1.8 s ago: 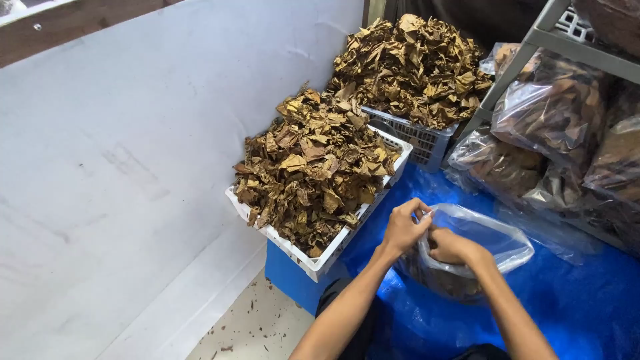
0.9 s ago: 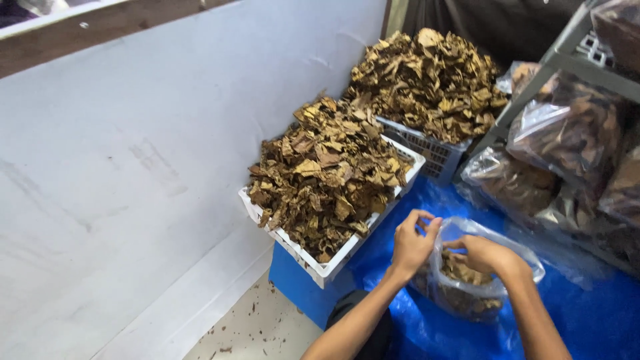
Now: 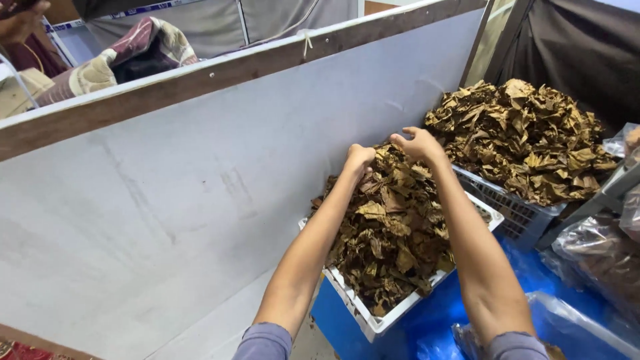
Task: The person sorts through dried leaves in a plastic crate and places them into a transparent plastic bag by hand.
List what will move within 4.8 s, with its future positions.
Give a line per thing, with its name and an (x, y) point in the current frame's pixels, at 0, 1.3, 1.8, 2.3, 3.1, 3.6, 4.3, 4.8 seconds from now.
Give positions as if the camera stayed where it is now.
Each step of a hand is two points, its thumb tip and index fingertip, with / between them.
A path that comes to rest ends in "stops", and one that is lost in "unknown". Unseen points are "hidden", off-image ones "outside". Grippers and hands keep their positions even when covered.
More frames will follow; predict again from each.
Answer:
handful of dried leaves: (385, 155) (385, 127) (397, 123) (443, 134) (580, 322) (570, 342) stops
left hand: (369, 156)/(366, 156) (381, 118)/(378, 122) (389, 112)/(389, 112) (431, 120)/(431, 122) (584, 311)/(581, 297) (558, 332)/(570, 316) (549, 348)/(562, 327) (544, 337)/(557, 326)
right hand: (387, 137)/(400, 133) (380, 140)/(382, 120) (395, 135)/(397, 115) (442, 149)/(441, 125) (583, 341)/(589, 310) outside/(601, 346) (580, 359)/(588, 341) (587, 355)/(583, 338)

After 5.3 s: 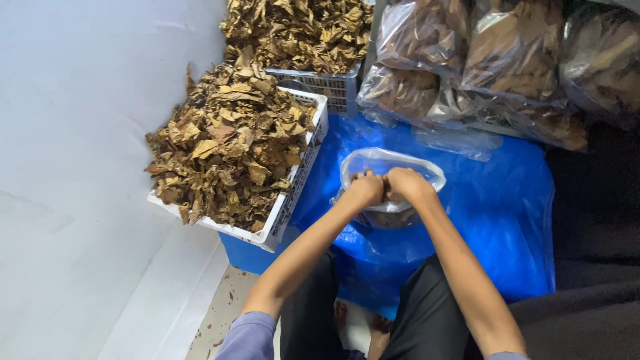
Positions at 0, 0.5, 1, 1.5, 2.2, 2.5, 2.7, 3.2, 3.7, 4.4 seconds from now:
handful of dried leaves: hidden hidden hidden hidden (240, 98) (236, 98) (233, 101) (218, 89) (219, 94) (197, 90)
left hand: (376, 193)/(376, 179) (389, 174)/(384, 173) (391, 183)/(380, 185) (300, 131)/(306, 118) (236, 97)/(237, 104) (231, 91)/(229, 98) (220, 92)/(210, 99) (194, 72)/(197, 86) (196, 75)/(209, 88) (140, 76)/(169, 84)
right hand: (387, 198)/(390, 190) (397, 171)/(396, 161) (390, 193)/(387, 185) (322, 149)/(322, 142) (234, 102)/(242, 88) (235, 108)/(235, 100) (234, 106)/(227, 97) (225, 83)/(220, 76) (210, 87)/(204, 79) (194, 96)/(201, 78)

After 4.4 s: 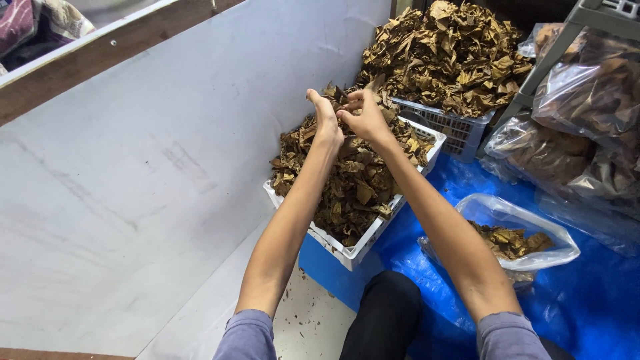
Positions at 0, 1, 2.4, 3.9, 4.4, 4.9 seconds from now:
transparent plastic bag: (506, 243) (506, 243) (506, 243) (505, 256) (509, 242) (508, 245)
handful of dried leaves: (344, 108) (432, 135) (496, 237) hidden hidden hidden
left hand: (307, 88)/(319, 97) (395, 104)/(430, 116) (490, 229)/(487, 212) (468, 214)/(486, 218) (508, 218)/(500, 213) (513, 227)/(514, 222)
right hand: (340, 113)/(350, 97) (436, 136)/(436, 130) (516, 242)/(505, 233) (527, 275)/(522, 245) (508, 239)/(510, 221) (522, 239)/(523, 225)

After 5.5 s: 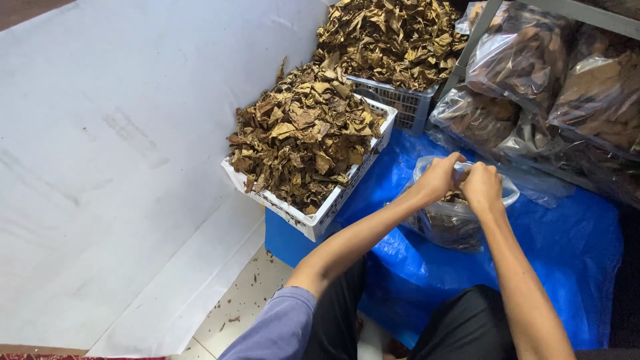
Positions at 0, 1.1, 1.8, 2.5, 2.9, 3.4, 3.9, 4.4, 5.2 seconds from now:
handful of dried leaves: hidden hidden (349, 117) (359, 91) (355, 84) (376, 95) (453, 165) (457, 174) (457, 185)
left hand: (452, 178)/(465, 160) (383, 162)/(382, 159) (379, 159)/(383, 156) (340, 116)/(342, 115) (320, 98)/(322, 101) (337, 86)/(361, 84) (433, 140)/(426, 147) (450, 144)/(446, 143) (446, 183)/(448, 171)
right hand: (466, 186)/(460, 184) (367, 131)/(364, 113) (347, 114)/(355, 110) (354, 99)/(359, 93) (358, 76)/(359, 74) (382, 95)/(379, 89) (452, 172)/(453, 166) (460, 169)/(464, 165) (464, 199)/(474, 183)

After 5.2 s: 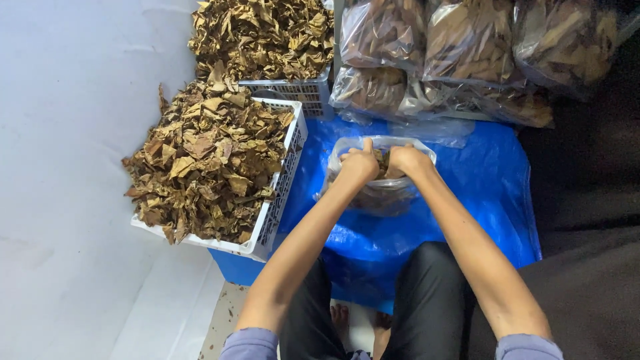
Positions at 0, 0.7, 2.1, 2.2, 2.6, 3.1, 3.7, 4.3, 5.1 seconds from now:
transparent plastic bag: (381, 178) (396, 176) (382, 176) (378, 175) (383, 183) (374, 175) stops
handful of dried leaves: hidden hidden hidden hidden hidden hidden (253, 118) (261, 120) (217, 108)
left hand: (368, 165)/(367, 152) (373, 154)/(370, 155) (379, 168)/(367, 160) (376, 160)/(373, 156) (377, 181)/(382, 176) (306, 137)/(308, 127) (249, 108)/(245, 113) (260, 112)/(253, 111) (209, 89)/(212, 90)
right hand: (392, 173)/(398, 152) (404, 168)/(412, 148) (413, 161)/(396, 155) (392, 180)/(390, 161) (391, 186)/(389, 177) (315, 141)/(312, 130) (242, 106)/(263, 100) (243, 106)/(249, 104) (191, 89)/(193, 87)

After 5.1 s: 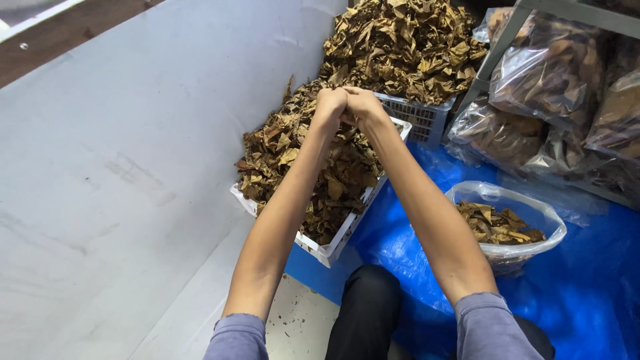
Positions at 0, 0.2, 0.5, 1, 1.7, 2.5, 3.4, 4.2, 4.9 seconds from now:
transparent plastic bag: (500, 227) (500, 227) (500, 227) (500, 227) (500, 227) (500, 227) (497, 235) (502, 244) (504, 245)
handful of dried leaves: (347, 114) (344, 111) (355, 87) (474, 147) (486, 208) (461, 211) hidden hidden hidden
left hand: (346, 94)/(344, 94) (345, 93)/(342, 88) (347, 64)/(360, 69) (484, 119)/(488, 121) (496, 192)/(481, 193) (452, 194)/(439, 175) (453, 204)/(440, 203) (466, 218)/(460, 220) (475, 220)/(463, 219)
right hand: (338, 91)/(336, 89) (334, 85)/(331, 81) (346, 64)/(338, 59) (476, 125)/(467, 120) (485, 185)/(486, 198) (464, 222)/(465, 202) (451, 219)/(450, 214) (454, 234)/(457, 226) (549, 233)/(565, 224)

